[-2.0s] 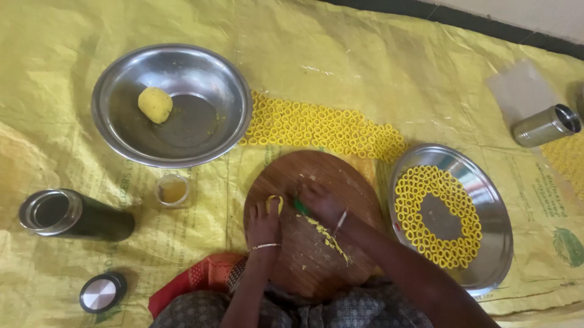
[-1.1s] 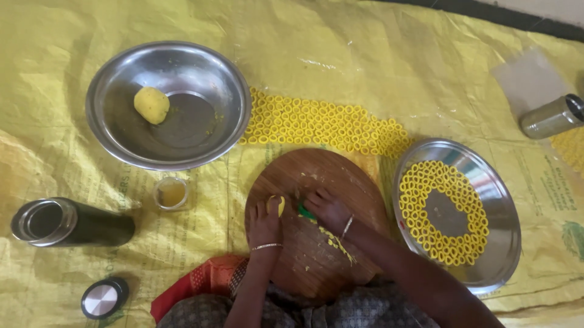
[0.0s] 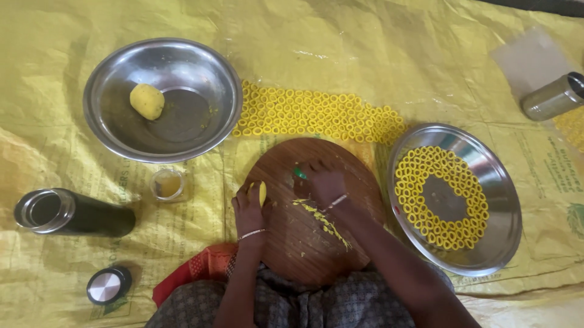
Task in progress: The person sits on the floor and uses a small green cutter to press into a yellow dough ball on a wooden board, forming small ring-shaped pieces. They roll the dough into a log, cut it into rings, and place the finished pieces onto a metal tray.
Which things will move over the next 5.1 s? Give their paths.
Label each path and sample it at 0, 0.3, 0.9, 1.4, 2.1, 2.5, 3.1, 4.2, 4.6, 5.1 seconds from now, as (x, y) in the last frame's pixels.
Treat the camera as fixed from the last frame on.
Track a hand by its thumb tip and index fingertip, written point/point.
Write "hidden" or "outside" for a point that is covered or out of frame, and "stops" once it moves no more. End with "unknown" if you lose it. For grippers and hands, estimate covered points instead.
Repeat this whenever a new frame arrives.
small green round cutter: (300, 173) (289, 178) (286, 184) (283, 181) (290, 219) (278, 188) (274, 198) (270, 184) (269, 211) (267, 248)
small oblong piece of yellow dough: (261, 193) (261, 191) (260, 196) (259, 197) (258, 195) (256, 196) (249, 194) stops
left hand: (272, 204)/(260, 181) (272, 204)/(258, 182) (272, 205)/(257, 184) (268, 209)/(257, 184) (266, 206)/(257, 185) (263, 207)/(256, 184) (254, 197)/(243, 182) stops
right hand: (304, 189)/(300, 169) (297, 188)/(284, 170) (295, 190)/(284, 177) (288, 184)/(280, 174) (298, 221)/(288, 210) (286, 194)/(279, 183) (282, 202)/(272, 186) (275, 184)/(268, 174) (274, 223)/(268, 210) (277, 245)/(264, 235)

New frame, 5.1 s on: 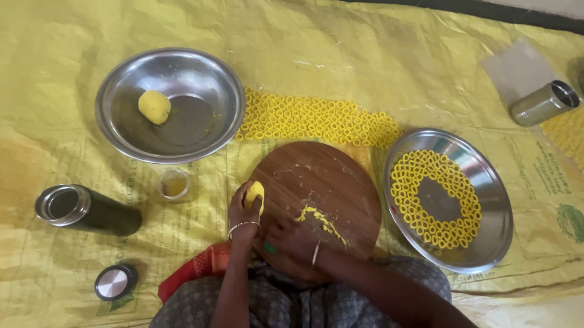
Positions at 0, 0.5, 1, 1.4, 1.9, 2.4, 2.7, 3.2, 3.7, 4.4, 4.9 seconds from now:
small green round cutter: (271, 247) (288, 234) (288, 239) (338, 187) (351, 202) (354, 210) stops
small oblong piece of yellow dough: (255, 196) (263, 201) (263, 207) stops
left hand: (259, 196)/(250, 182) (270, 209)/(262, 189) (272, 217)/(258, 186) (271, 247)/(272, 243) (293, 240)/(297, 218) (301, 230)/(304, 218) (301, 226)/(299, 220) (292, 229)/(299, 212) (298, 233)/(297, 215) (286, 224)/(289, 215) (287, 232)/(292, 224)
right hand: (281, 244)/(268, 235) (299, 236)/(286, 226) (302, 242)/(289, 229) (342, 197)/(337, 179) (350, 203)/(360, 188) (335, 243)/(339, 230) (329, 225)/(328, 220) (313, 217)/(302, 203) (328, 231)/(326, 219) (318, 219)/(311, 211) (328, 223)/(320, 207)

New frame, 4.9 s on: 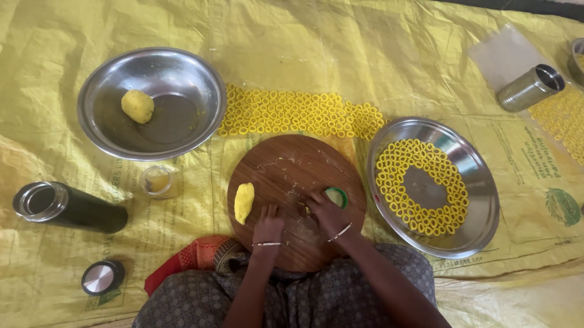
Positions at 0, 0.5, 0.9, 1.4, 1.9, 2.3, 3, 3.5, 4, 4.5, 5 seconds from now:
small green round cutter: (335, 198) (335, 198) (335, 198) (335, 198) (335, 198) (335, 198) (335, 200) (331, 201) (331, 201) (304, 191) (293, 155)
small oblong piece of yellow dough: (244, 202) (244, 202) (244, 202) (247, 191) (246, 196) (246, 194) (245, 193) (249, 187) stops
left hand: (274, 224)/(279, 216) (275, 221)/(277, 210) (275, 221)/(281, 212) (251, 199)/(248, 191) (240, 198)/(238, 186) (244, 198)/(245, 186) (259, 202)/(247, 187) (267, 197)/(236, 173) (257, 189)/(240, 179) (260, 199)/(239, 176) (262, 197)/(240, 178)
right hand: (315, 214)/(306, 199) (315, 199)/(309, 194) (313, 198)/(306, 191) (268, 194)/(268, 187) (255, 196)/(249, 188) (261, 196)/(253, 185) (339, 199)/(338, 184) (338, 200)/(338, 189) (340, 197)/(336, 186) (315, 188)/(306, 176) (302, 155)/(304, 149)

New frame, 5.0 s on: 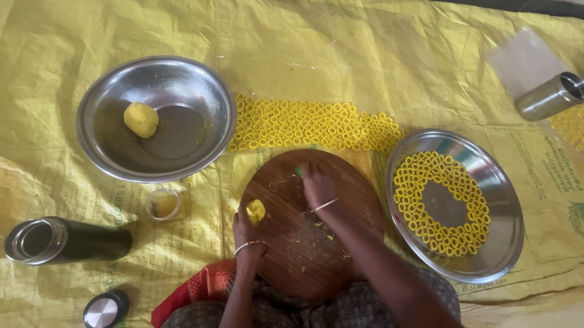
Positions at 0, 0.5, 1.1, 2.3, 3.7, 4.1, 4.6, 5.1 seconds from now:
small green round cutter: (301, 172) (317, 160) (303, 157) (295, 177) (322, 175) (343, 171) (353, 169) (314, 213)
small oblong piece of yellow dough: (255, 211) (257, 207) (258, 203) (252, 211) (247, 205) (254, 199) (259, 197) (259, 203)
right hand: (309, 171)/(312, 164) (315, 173)/(311, 161) (302, 175)/(297, 165) (307, 177)/(298, 167) (330, 182)/(321, 172) (355, 173)/(340, 166) (359, 179)/(353, 169) (335, 210)/(323, 199)

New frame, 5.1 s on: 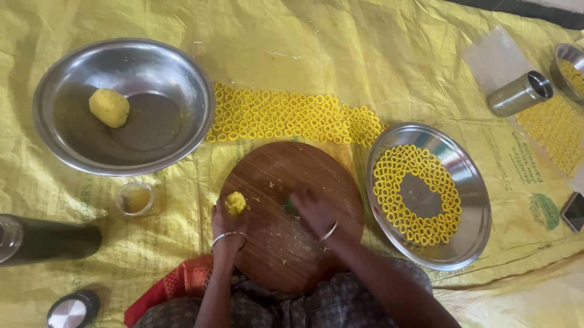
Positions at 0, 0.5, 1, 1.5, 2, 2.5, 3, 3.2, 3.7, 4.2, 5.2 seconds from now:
small green round cutter: (292, 206) (278, 224) (274, 216) (264, 228) (295, 198) (291, 217) (284, 225) (315, 203) (315, 221) (288, 232) (273, 230)
round wooden board: (291, 217) (291, 217) (291, 217) (291, 217) (283, 214) (293, 208) (293, 202) (289, 206) stops
left hand: (248, 210)/(227, 196) (247, 212)/(222, 192) (250, 213)/(223, 197) (218, 226)/(198, 215) (218, 241)/(211, 235) (217, 220)/(213, 207) (250, 241)/(207, 211) (249, 243)/(204, 214) (249, 238)/(206, 214) (249, 238)/(208, 218) (247, 244)/(209, 219)
right hand: (312, 202)/(301, 192) (294, 221)/(283, 212) (291, 220)/(274, 208) (276, 228)/(264, 215) (302, 203)/(300, 191) (306, 221)/(298, 209) (296, 229)/(288, 216) (309, 221)/(312, 203) (308, 234)/(317, 214) (294, 240)/(297, 225) (286, 231)/(278, 222)

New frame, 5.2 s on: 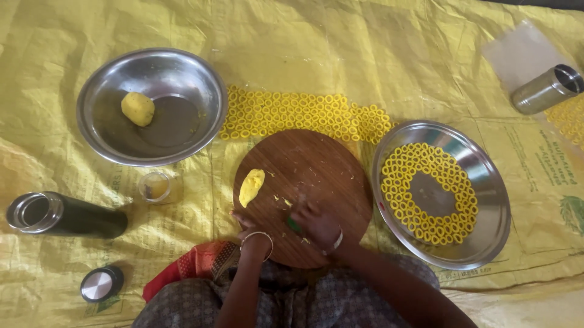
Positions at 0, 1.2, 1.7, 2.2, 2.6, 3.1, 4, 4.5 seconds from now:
small green round cutter: (293, 222) (298, 206) (301, 204) (290, 203) (292, 229) (284, 221) (272, 214) (280, 211)
right hand: (305, 225)/(297, 215) (312, 216)/(299, 203) (321, 212)/(303, 198) (297, 216)/(289, 197) (304, 237)/(292, 222) (299, 222)/(285, 210) (286, 215)/(270, 207) (292, 222)/(279, 208)

